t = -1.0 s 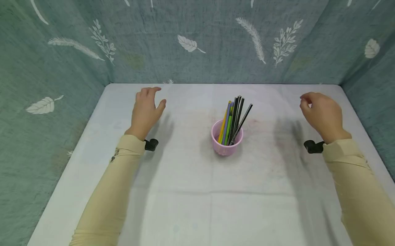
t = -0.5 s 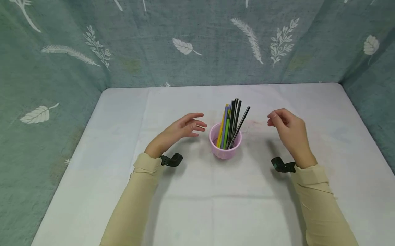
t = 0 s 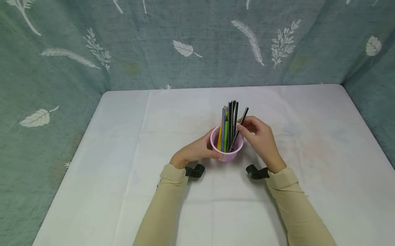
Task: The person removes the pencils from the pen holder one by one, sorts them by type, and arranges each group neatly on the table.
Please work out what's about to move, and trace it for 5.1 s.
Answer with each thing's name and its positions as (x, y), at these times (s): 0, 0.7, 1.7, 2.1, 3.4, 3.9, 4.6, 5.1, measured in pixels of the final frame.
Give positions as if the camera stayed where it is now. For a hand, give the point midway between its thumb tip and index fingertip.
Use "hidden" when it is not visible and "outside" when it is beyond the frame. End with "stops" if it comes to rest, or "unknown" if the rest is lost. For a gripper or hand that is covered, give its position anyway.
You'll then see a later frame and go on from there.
black striped pencil: (238, 130) (237, 127) (268, 116) (272, 118) (256, 128) (253, 131) stops
right hand: (231, 124) (227, 123) (270, 104) (273, 105) (248, 122) (245, 126) (248, 120) (239, 119)

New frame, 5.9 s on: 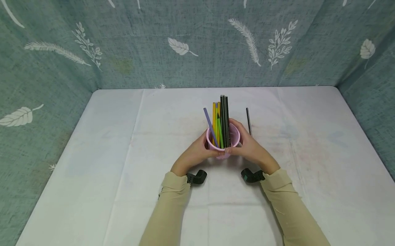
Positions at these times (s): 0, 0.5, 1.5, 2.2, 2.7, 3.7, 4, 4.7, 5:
purple pencil with pink end: (212, 128) (212, 128) (212, 127) (212, 127) (209, 126) (188, 119) (190, 122) (199, 129) (200, 129)
left hand: (215, 140) (214, 139) (208, 127) (207, 123) (200, 122) (178, 110) (181, 110) (192, 122) (192, 123)

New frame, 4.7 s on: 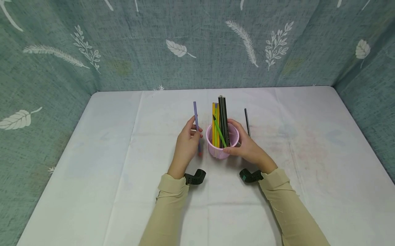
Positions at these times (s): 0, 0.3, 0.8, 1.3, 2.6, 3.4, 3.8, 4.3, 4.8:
purple pencil with pink end: (197, 129) (198, 129) (200, 133) (201, 136) stops
left hand: (191, 123) (191, 123) (193, 130) (196, 135) (206, 135) (213, 136) (213, 136) (215, 139) (215, 141)

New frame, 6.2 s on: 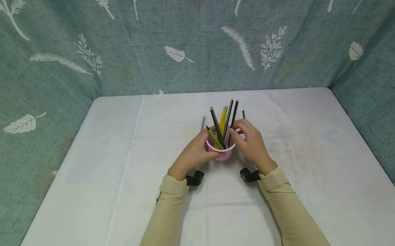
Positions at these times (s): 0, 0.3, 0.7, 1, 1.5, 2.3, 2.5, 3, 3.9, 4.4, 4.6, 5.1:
black striped pencil: (233, 124) (238, 121) (244, 118) (248, 117) (253, 117) (264, 115) (263, 116) (258, 125) (253, 131) (250, 135) stops
left hand: (213, 140) (214, 140) (214, 140) (215, 140) (215, 141) (214, 142) (214, 142) (213, 140) (211, 132) stops
right hand: (222, 131) (226, 128) (230, 124) (234, 122) (239, 121) (251, 118) (251, 118) (247, 123) (241, 131) (242, 130) (242, 128) (239, 125)

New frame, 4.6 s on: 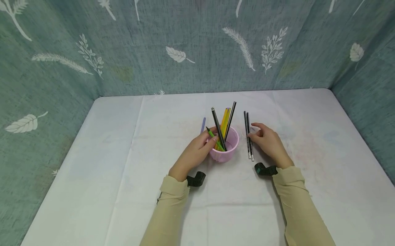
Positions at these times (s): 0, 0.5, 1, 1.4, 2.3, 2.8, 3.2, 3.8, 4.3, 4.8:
green pencil with black tip: (214, 139) (214, 138) (214, 139) (214, 139) (214, 138) (212, 136) (208, 134) (193, 128) (184, 127) (187, 127)
left hand: (211, 132) (211, 133) (211, 133) (211, 133) (211, 135) (207, 134) (201, 130) (185, 124) (179, 118) (182, 120)
right hand: (243, 129) (240, 126) (236, 126) (231, 127) (221, 136) (220, 143) stops

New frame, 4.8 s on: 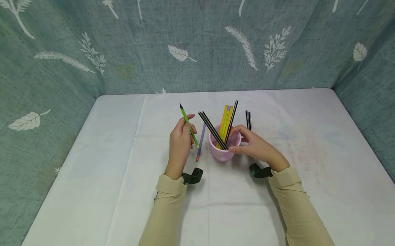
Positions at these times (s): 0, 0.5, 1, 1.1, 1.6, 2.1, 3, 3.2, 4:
green pencil with black tip: (189, 126) (192, 130) (195, 129) (195, 130) (197, 135) (198, 136) (200, 137) stops
left hand: (184, 119) (187, 126) (188, 128) (188, 129) (190, 134) (192, 137) (194, 135) stops

